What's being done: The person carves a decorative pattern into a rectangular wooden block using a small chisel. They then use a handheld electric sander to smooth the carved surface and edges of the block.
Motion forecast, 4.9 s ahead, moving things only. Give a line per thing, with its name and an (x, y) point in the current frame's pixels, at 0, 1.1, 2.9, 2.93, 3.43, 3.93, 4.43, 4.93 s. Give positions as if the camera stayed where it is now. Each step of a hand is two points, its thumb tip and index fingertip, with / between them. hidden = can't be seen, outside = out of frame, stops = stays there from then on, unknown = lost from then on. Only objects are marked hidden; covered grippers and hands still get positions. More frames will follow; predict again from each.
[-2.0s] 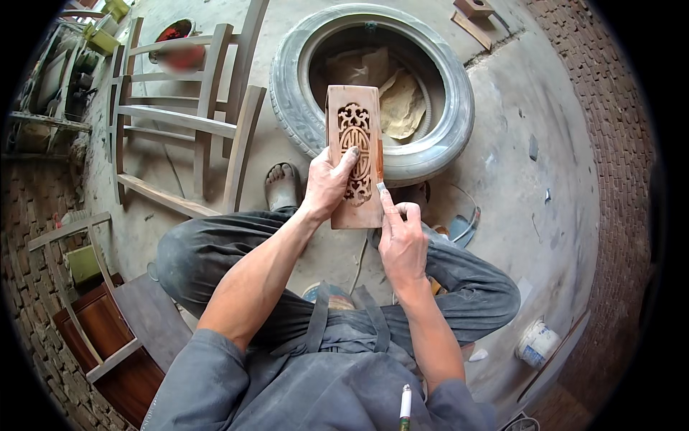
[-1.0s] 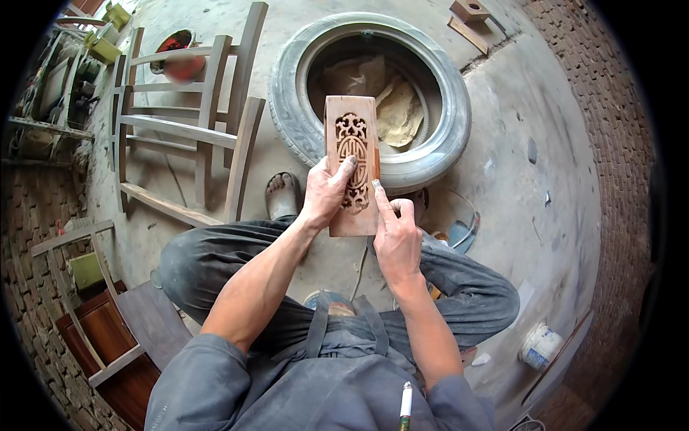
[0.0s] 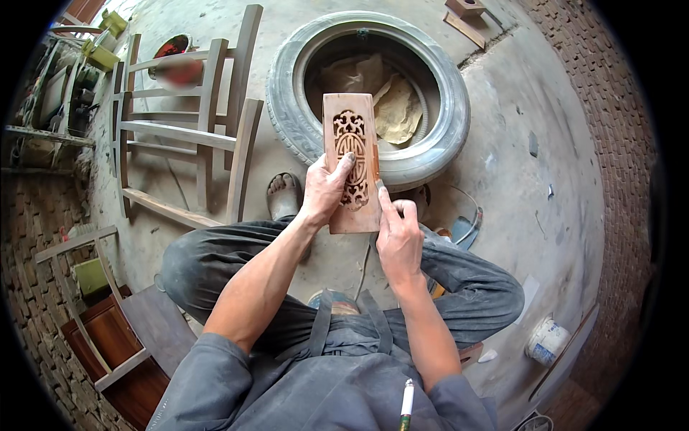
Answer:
small metal chisel: (379, 184) (379, 154) (377, 177) (376, 180) (377, 149) (377, 184) (380, 167) (381, 164)
right hand: (386, 216)/(383, 190) (383, 175)/(380, 152) (382, 207)/(381, 183) (382, 210)/(381, 186) (381, 174)/(380, 151) (380, 212)/(381, 187) (383, 190)/(383, 167) (384, 188)/(384, 164)

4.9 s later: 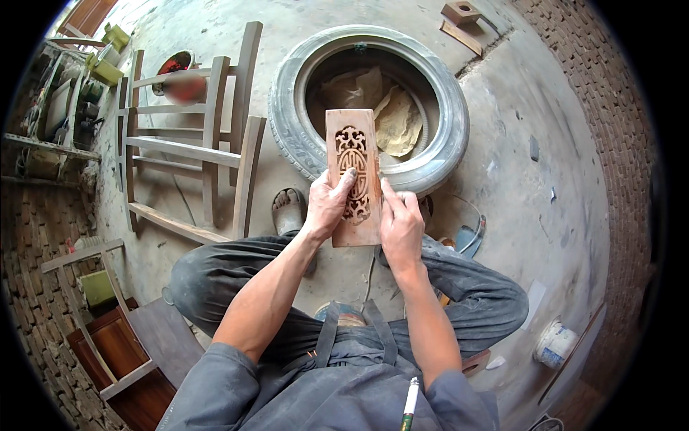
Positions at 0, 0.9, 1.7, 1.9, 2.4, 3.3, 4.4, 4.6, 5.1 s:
small metal chisel: (382, 178) (519, 259) hidden hidden hidden hidden hidden hidden hidden
yellow electric palm sander: hidden hidden hidden (500, 309) (487, 177) (407, 156) (395, 193) (402, 178) (394, 194)
left hand: (353, 171)/(356, 169) (341, 160)/(345, 165) (351, 159)/(352, 162) (357, 162)/(357, 166) (365, 163)/(365, 165) (364, 158)/(369, 165) (360, 155)/(366, 165) stops
right hand: (386, 202)/(385, 178) (516, 270)/(516, 270) (451, 305)/(467, 294) (495, 306)/(513, 295) (496, 194)/(515, 156) (417, 158)/(416, 121) (407, 190)/(403, 153) (411, 182)/(407, 144) (407, 193)/(402, 155)

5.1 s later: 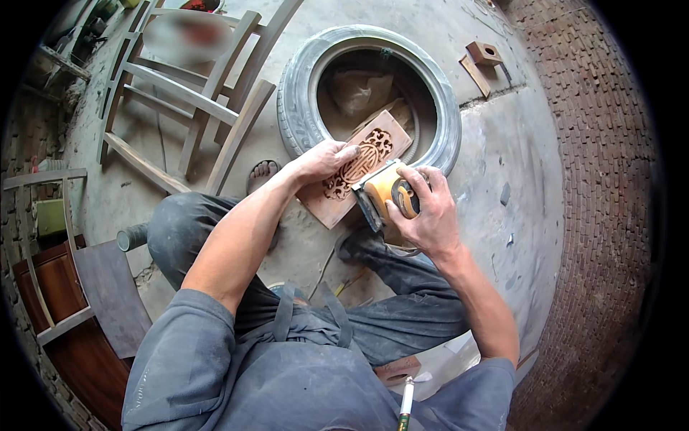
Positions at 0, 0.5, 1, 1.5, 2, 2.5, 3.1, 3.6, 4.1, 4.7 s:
yellow electric palm sander: (385, 196) (364, 221) (364, 223) (401, 181) (376, 212) (388, 198) (432, 152) (347, 242) (361, 231) (357, 221)
right hand: (397, 199)/(405, 165) (371, 234)/(374, 200) (371, 238)/(375, 208) (409, 186)/(421, 155) (382, 220)/(389, 186) (393, 203)/(403, 172) (437, 156)/(456, 136) (352, 259)/(364, 233) (366, 241)/(374, 211) (360, 232)/(362, 200)

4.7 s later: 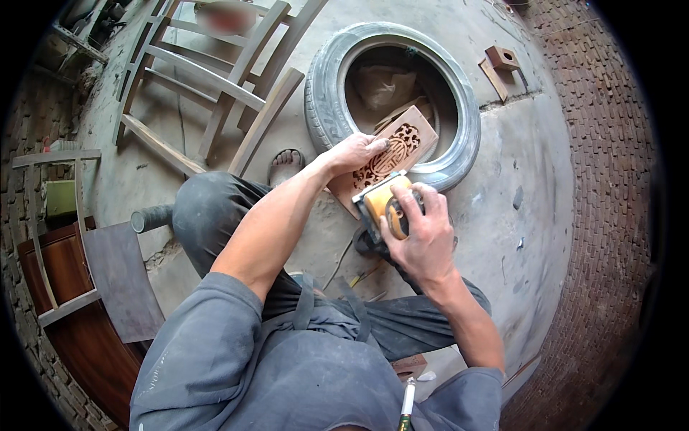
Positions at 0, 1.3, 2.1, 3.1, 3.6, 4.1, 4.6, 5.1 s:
carved wooden tissue box: (383, 161) (390, 152) (390, 151) (389, 155) (386, 159) (386, 163) (384, 165) (381, 175)
yellow electric palm sander: (388, 208) (381, 225) (372, 226) (402, 175) (421, 149) (422, 155) (415, 177) (427, 121)
left hand: (387, 142)/(388, 152) (386, 141)/(393, 153) (386, 141)/(394, 154) (351, 123)/(399, 145) (359, 125)/(399, 147) (374, 141)/(396, 156) (374, 145)/(392, 158) (389, 171)/(393, 159)
right hand: (389, 220)/(395, 188) (387, 239)/(392, 202) (380, 242)/(381, 205) (407, 181)/(421, 143) (426, 147)/(441, 114) (429, 155)/(440, 120) (424, 181)/(435, 143) (434, 114)/(443, 83)

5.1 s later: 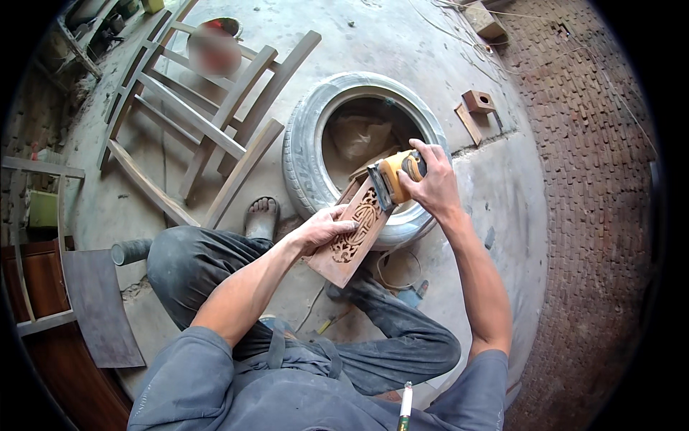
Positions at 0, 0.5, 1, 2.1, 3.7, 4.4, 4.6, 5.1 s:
carved wooden tissue box: (351, 228) (347, 228) (350, 230) hidden (308, 301) (288, 303) (288, 303) (287, 294)
yellow electric palm sander: (396, 178) (393, 182) (406, 190) hidden (402, 361) (433, 366) (445, 356) (458, 291)
left hand: (358, 225)/(363, 212) (356, 226)/(361, 212) (356, 225)/(360, 213) (325, 186)/(364, 205) (294, 334)/(299, 317) (270, 329)/(277, 308) (265, 327)/(274, 308) (253, 294)/(268, 287)
right hand: (404, 172)/(414, 141) (399, 172)/(407, 141) (399, 177)/(406, 145) (375, 236)/(379, 200) (394, 340)/(421, 323) (411, 311)/(432, 292) (422, 302)/(440, 285) (454, 271)/(469, 261)

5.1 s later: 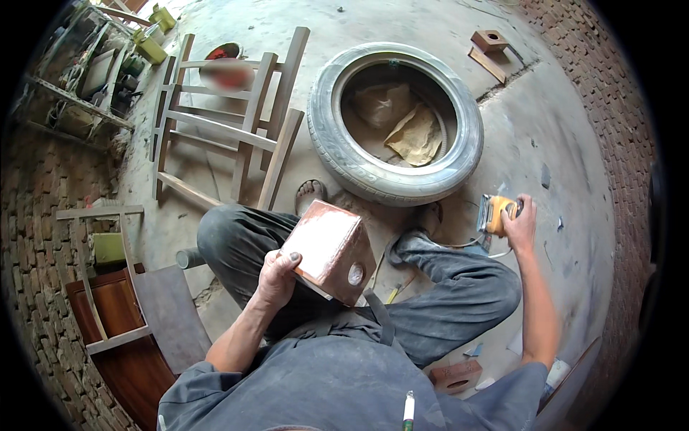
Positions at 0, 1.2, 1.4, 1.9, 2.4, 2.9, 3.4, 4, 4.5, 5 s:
carved wooden tissue box: (328, 252) (346, 246) (340, 237) (330, 226) (320, 210) (275, 176) (303, 200) (355, 241) (358, 238) (352, 239)
yellow electric palm sander: (498, 214) (465, 236) (480, 223) (467, 226) (466, 231) (470, 231) stops
dusty gray car tire: (395, 124) (395, 124) (395, 124) (395, 124) (395, 124) (395, 125) (395, 137) (390, 157) stops
left hand: (294, 255)/(310, 249) (285, 212)/(302, 210) (279, 212)/(295, 209) (273, 211)/(288, 206) (267, 203)/(283, 196) (199, 199)/(217, 180) (269, 228)/(289, 213) (335, 259)/(348, 258) (337, 258)/(352, 258) (324, 240)/(334, 233)
right hand: (507, 210)/(519, 196) (471, 233)/(483, 224) (482, 221)/(497, 218) (468, 222)/(482, 216) (476, 226)/(484, 218) (396, 171)/(406, 168) (376, 187)/(389, 187) (417, 206)/(407, 194) (389, 202)/(385, 186) (466, 305)/(467, 301)

